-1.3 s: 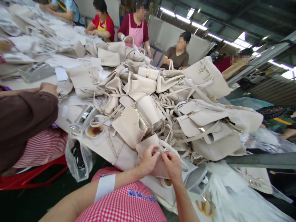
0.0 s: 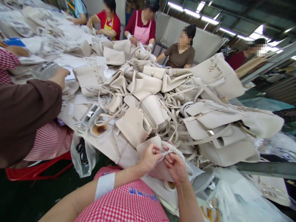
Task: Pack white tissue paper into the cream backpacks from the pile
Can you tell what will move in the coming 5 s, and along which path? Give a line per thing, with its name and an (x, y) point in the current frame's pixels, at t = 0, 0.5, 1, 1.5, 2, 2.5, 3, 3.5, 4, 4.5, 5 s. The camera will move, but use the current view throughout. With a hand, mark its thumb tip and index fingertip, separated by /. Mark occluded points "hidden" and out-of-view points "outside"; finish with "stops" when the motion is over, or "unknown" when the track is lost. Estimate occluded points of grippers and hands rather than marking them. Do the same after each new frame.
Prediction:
cream backpack: (158, 159) (159, 158) (160, 158) (160, 158) (160, 155) (160, 158) (160, 161) (163, 166) (159, 162) (161, 163) (163, 162)
white tissue paper sheet: (165, 154) (165, 153) (166, 153) (165, 152) (150, 164) (155, 171) (161, 177) (166, 191) (162, 159) (167, 156) (168, 155)
left hand: (164, 155)/(158, 150) (162, 154)/(161, 152) (159, 155)/(162, 157) (161, 154)/(163, 155) (165, 159)/(164, 160) (168, 160)/(164, 158) (178, 158)/(168, 158) (174, 169)/(172, 153) (161, 165)/(163, 161) (165, 157)/(165, 159) (166, 155)/(165, 157)
right hand: (169, 154)/(168, 143) (164, 155)/(166, 143) (172, 149)/(164, 156) (164, 154)/(164, 155) (164, 153)/(162, 151) (164, 153)/(162, 150) (169, 167)/(166, 163) (171, 167)/(167, 168) (166, 159)/(163, 160) (169, 158)/(164, 159) (179, 158)/(166, 159)

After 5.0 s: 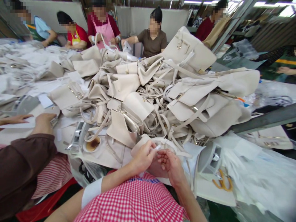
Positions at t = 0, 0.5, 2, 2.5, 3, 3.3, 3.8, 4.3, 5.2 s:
cream backpack: (155, 157) (155, 156) (160, 155) (147, 88) (134, 19) (135, 51) stops
white tissue paper sheet: (158, 148) (158, 149) (142, 166) (128, 82) outside hidden hidden hidden hidden
cream backpack: (129, 122) (129, 122) (129, 122) (129, 122) (129, 122) (129, 122) (126, 122) (125, 140) (126, 132)
left hand: (156, 149)/(156, 151) (156, 151)/(157, 152) (153, 152)/(156, 150) (94, 151)/(103, 155) (92, 159)/(101, 162) (103, 145)/(107, 150) (123, 139)/(123, 141) (100, 133)/(100, 133) (120, 113)/(119, 113)
right hand: (167, 148)/(158, 153) (158, 154)/(158, 156) (166, 154)/(168, 140) unknown

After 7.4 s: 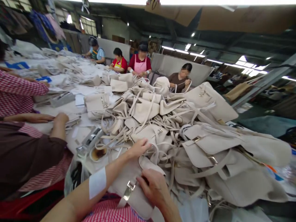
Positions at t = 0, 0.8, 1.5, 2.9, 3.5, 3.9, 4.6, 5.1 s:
cream backpack: (136, 185) (133, 181) (131, 180) (136, 187) (135, 187) (135, 187) (137, 184) (137, 184)
left hand: (152, 147)/(146, 147) (142, 154)/(143, 147) (148, 143)/(146, 145) (138, 173)/(135, 170) (141, 171)/(139, 167) (138, 178)/(139, 167) (137, 165)/(137, 169) (137, 157)/(135, 159)
right hand: (139, 176)/(143, 184) (137, 172)/(132, 175) (146, 150)/(144, 155) (137, 167)/(136, 160) (139, 169)/(137, 164) (138, 169)/(136, 164) (136, 180)/(137, 173) (133, 185)/(130, 185)

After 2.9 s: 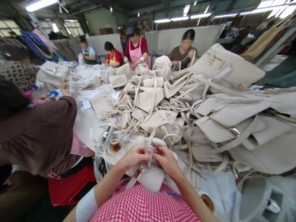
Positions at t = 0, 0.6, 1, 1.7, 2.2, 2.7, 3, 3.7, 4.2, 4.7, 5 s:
cream backpack: (152, 171) (152, 171) (151, 171) (152, 168) (153, 168) (152, 164) (155, 161) (170, 170) (178, 169) (171, 174) (165, 177)
white tissue paper sheet: hidden hidden hidden hidden hidden (220, 185) (220, 185) (220, 185) (222, 183) (194, 189) (175, 177)
left hand: (151, 159)/(148, 157) (154, 157)/(152, 154) (153, 163)/(152, 153) (149, 152)/(150, 156) (148, 144)/(146, 147) (153, 148)/(152, 150) (158, 140)/(155, 142) (173, 143)/(171, 144) (178, 155)/(174, 155) (175, 157)/(170, 158) (168, 160)/(166, 155)
right hand: (149, 154)/(148, 147) (151, 155)/(149, 151) (151, 155)/(149, 151) (151, 165)/(151, 158) (149, 170)/(147, 170) (147, 184)/(142, 185) (168, 161)/(171, 155) (192, 171)/(190, 158) (238, 179)/(237, 173) (199, 182)/(194, 177) (164, 154)/(164, 153)

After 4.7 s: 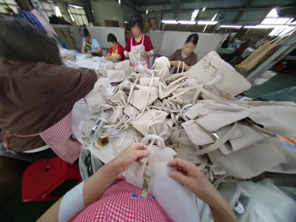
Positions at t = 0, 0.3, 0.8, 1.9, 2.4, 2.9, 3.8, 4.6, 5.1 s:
cream backpack: (147, 170) (142, 171) (143, 175) (142, 175) (146, 170) (147, 172) (148, 171) (142, 173) (146, 171)
white tissue paper sheet: (167, 185) (152, 173) (149, 168) (147, 165) (148, 161) (152, 161) (152, 165) (146, 157) (149, 155)
left hand: (153, 154)/(149, 155) (146, 156)/(146, 152) (144, 158)/(145, 155) (143, 158)/(141, 153) (150, 165)/(148, 156) (151, 150)/(151, 151) (157, 151)/(154, 149) (148, 148)/(147, 146) (144, 161)/(149, 160)
right hand: (172, 179)/(169, 174) (145, 150)/(145, 150) (147, 149)/(145, 144) (159, 153)/(150, 153) (148, 154)/(148, 155) (151, 168)/(154, 163) (169, 168)/(170, 161) (144, 149)/(147, 152) (147, 148)/(150, 156)

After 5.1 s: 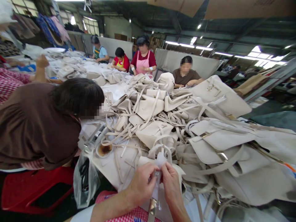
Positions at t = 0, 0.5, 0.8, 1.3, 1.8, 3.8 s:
cream backpack: (157, 188) (157, 192) (152, 192) (157, 193) (159, 191) (164, 177)
white tissue paper sheet: (159, 170) (158, 165) (155, 173) (151, 174) stops
left hand: (155, 177)/(161, 175) (152, 178)/(159, 181) (144, 165)/(147, 167) (157, 164)/(152, 164) (158, 164)/(154, 167) (164, 161)/(155, 159)
right hand: (159, 163)/(160, 171) (155, 161)/(156, 165) stops

